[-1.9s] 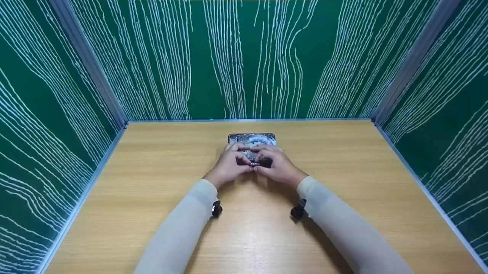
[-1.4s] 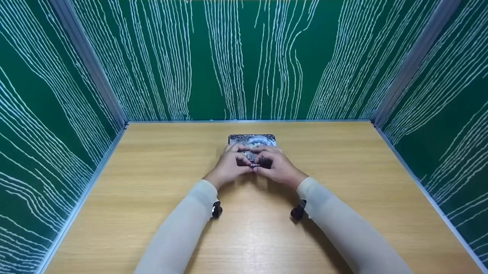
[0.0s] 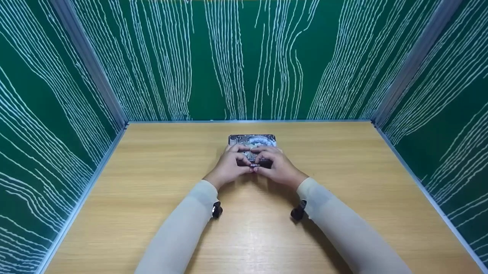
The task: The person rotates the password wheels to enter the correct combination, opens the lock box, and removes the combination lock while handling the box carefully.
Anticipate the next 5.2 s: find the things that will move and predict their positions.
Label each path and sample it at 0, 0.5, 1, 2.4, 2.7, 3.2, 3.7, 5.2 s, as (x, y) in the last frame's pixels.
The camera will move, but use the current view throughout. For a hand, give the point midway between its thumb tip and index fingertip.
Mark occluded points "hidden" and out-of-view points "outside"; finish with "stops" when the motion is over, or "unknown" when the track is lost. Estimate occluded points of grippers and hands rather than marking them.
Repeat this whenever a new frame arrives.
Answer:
small combination padlock: (255, 166) (254, 167) (254, 166) (255, 167) (255, 167) (255, 167) (255, 167) (253, 178)
left hand: (262, 166) (262, 166) (262, 166) (262, 167) (262, 166) (261, 166) (261, 166) (260, 176)
right hand: (265, 165) (264, 165) (265, 165) (268, 166) (269, 165) (268, 164) (267, 164) (265, 178)

